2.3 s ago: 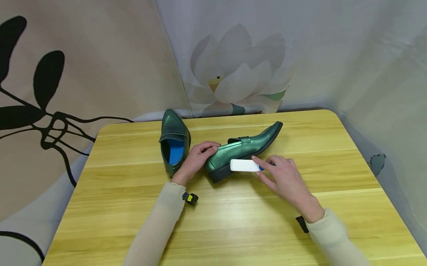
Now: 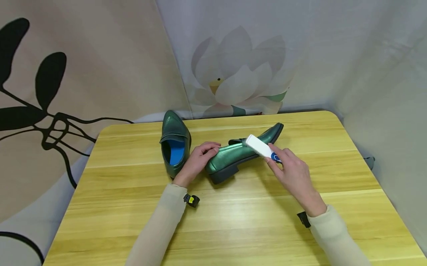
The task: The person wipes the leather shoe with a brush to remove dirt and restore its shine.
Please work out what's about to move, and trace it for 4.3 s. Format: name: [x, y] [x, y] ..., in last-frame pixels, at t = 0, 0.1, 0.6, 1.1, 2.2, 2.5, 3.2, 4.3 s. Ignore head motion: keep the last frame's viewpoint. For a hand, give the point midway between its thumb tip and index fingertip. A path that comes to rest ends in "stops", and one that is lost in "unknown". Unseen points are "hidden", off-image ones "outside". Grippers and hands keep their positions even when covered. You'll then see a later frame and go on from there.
white brush with blue handle: [262, 149] [259, 152] [283, 131] [277, 141] [288, 127] [281, 137] [287, 126] [293, 134]
right hand: [263, 153] [262, 155] [284, 135] [280, 145] [288, 132] [283, 141] [287, 131] [294, 137]

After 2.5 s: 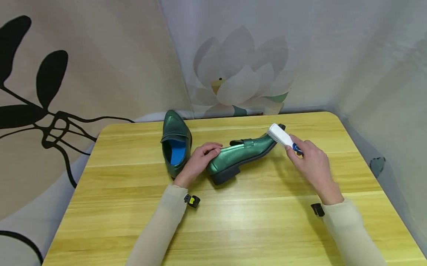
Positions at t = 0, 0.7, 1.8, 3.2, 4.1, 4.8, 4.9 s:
white brush with blue handle: [283, 137] [289, 127] [295, 134] [279, 149] [275, 150] [246, 144] [248, 151]
left hand: [217, 149] [217, 149] [224, 159] [223, 153] stops
right hand: [285, 142] [289, 132] [296, 138] [281, 154] [275, 154] [246, 147] [250, 154]

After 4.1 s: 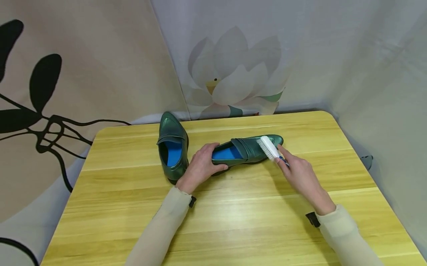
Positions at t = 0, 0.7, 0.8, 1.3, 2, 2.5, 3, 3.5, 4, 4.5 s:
green leather loafer: [246, 151] [242, 157] [241, 158] [240, 157] [240, 158] [239, 157] [241, 153] [241, 151] stops
white brush with blue handle: [271, 149] [242, 144] [244, 151] [242, 144] [247, 152] [245, 149] [248, 144] [257, 153] [249, 140] [263, 154]
right hand: [271, 154] [243, 147] [246, 154] [245, 150] [249, 157] [247, 154] [250, 149] [260, 159] [251, 145] [265, 160]

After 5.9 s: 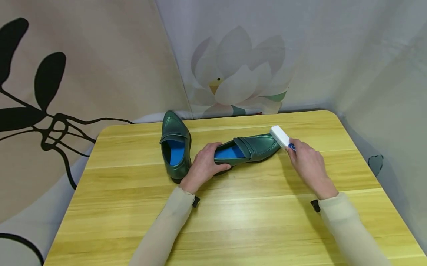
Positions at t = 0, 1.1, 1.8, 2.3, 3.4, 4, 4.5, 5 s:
white brush with blue handle: [282, 137] [272, 145] [274, 140] [279, 137] [281, 146] [275, 140] [270, 141] [295, 142]
right hand: [284, 145] [276, 152] [277, 148] [280, 144] [283, 151] [277, 147] [272, 146] [297, 147]

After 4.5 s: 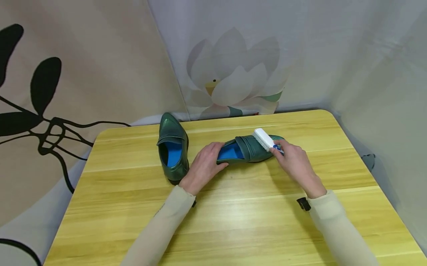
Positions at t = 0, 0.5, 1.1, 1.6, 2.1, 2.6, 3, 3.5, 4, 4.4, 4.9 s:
green leather loafer: [247, 150] [247, 150] [250, 147] [250, 139] [251, 144] [251, 146] stops
white brush with blue handle: [266, 141] [291, 142] [291, 137] [287, 135] [286, 137] [290, 142] [297, 141] [296, 138] [262, 140] [286, 137] [270, 136]
left hand: [222, 154] [221, 159] [224, 152] [229, 148] [232, 156] [226, 152] [223, 154] [224, 153] [225, 155] stops
right hand: [269, 146] [293, 147] [293, 143] [289, 141] [288, 143] [292, 149] [299, 148] [297, 145] [267, 146] [288, 144] [275, 142]

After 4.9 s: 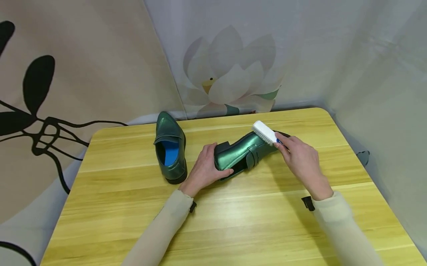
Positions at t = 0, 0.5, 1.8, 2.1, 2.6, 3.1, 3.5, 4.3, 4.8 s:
white brush with blue handle: [267, 134] [285, 135] [246, 156] [252, 153] [285, 140] [254, 145] [251, 144] [267, 139] [284, 138]
left hand: [221, 156] [218, 154] [227, 148] [227, 149] [225, 149] [229, 152] [229, 153] stops
right hand: [272, 140] [289, 140] [253, 161] [259, 159] [290, 149] [259, 150] [257, 152] [273, 147] [288, 145]

